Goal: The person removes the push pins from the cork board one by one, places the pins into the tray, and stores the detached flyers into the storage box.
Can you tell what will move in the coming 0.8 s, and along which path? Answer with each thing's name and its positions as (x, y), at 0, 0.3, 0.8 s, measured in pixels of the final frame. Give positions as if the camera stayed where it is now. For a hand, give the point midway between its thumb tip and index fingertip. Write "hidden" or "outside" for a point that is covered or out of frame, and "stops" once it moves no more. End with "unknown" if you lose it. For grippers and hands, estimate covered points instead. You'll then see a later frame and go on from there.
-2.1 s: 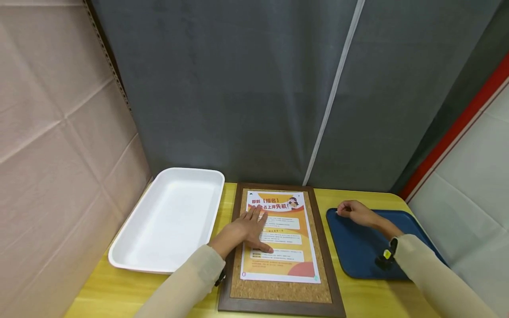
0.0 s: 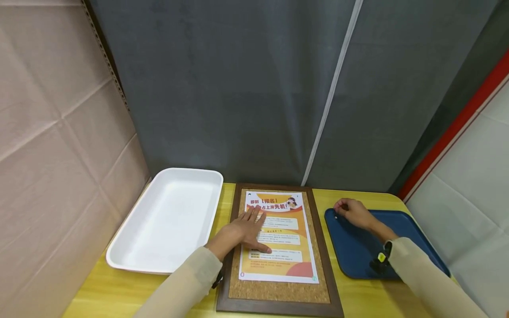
right hand: (336, 211) (330, 204) (317, 198)

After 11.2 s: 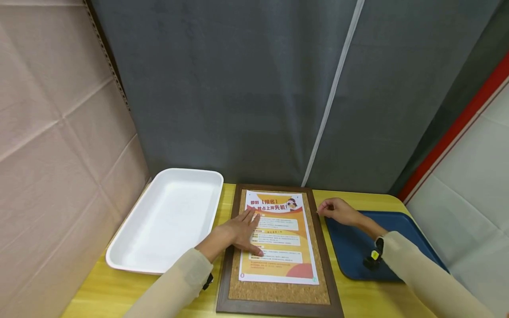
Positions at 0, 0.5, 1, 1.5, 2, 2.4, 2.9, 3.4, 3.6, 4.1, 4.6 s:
small dark push pin: hidden (328, 213) (336, 215) (340, 218) stops

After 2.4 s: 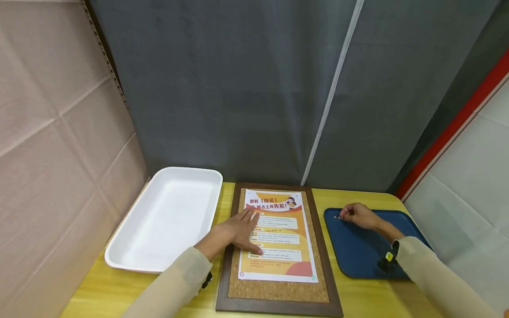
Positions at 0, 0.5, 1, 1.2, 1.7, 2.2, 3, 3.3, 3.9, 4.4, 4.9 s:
right hand: (343, 220) (340, 218) (335, 221) (332, 224) (326, 237) (321, 250) (316, 268) (315, 274) (315, 280) stops

